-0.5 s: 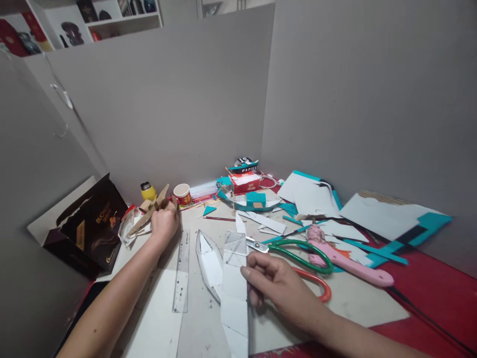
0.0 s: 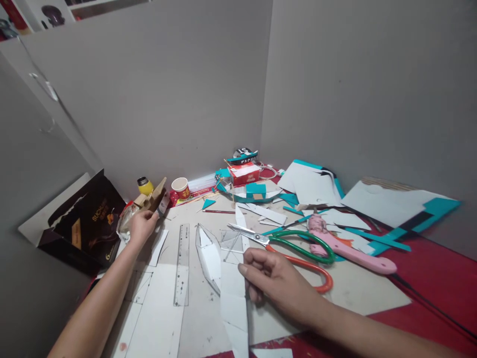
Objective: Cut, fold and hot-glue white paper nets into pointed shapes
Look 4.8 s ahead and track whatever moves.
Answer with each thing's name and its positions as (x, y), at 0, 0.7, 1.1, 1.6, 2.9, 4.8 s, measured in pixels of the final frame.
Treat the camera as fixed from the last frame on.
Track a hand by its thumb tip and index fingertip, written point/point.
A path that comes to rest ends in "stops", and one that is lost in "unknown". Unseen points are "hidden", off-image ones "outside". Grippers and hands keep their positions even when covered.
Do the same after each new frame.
right hand: (236, 264)/(247, 276) (233, 279)/(244, 286) (235, 290)/(245, 293) (236, 295)/(244, 298) (238, 293)/(249, 297) unknown

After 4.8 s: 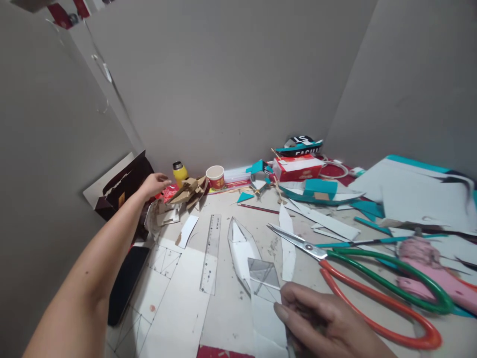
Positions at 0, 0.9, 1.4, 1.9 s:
white paper net with pencil lines: hidden (284, 326) (280, 299) (284, 295)
white rectangular card strip: (187, 231) (192, 228) (194, 228) (198, 228)

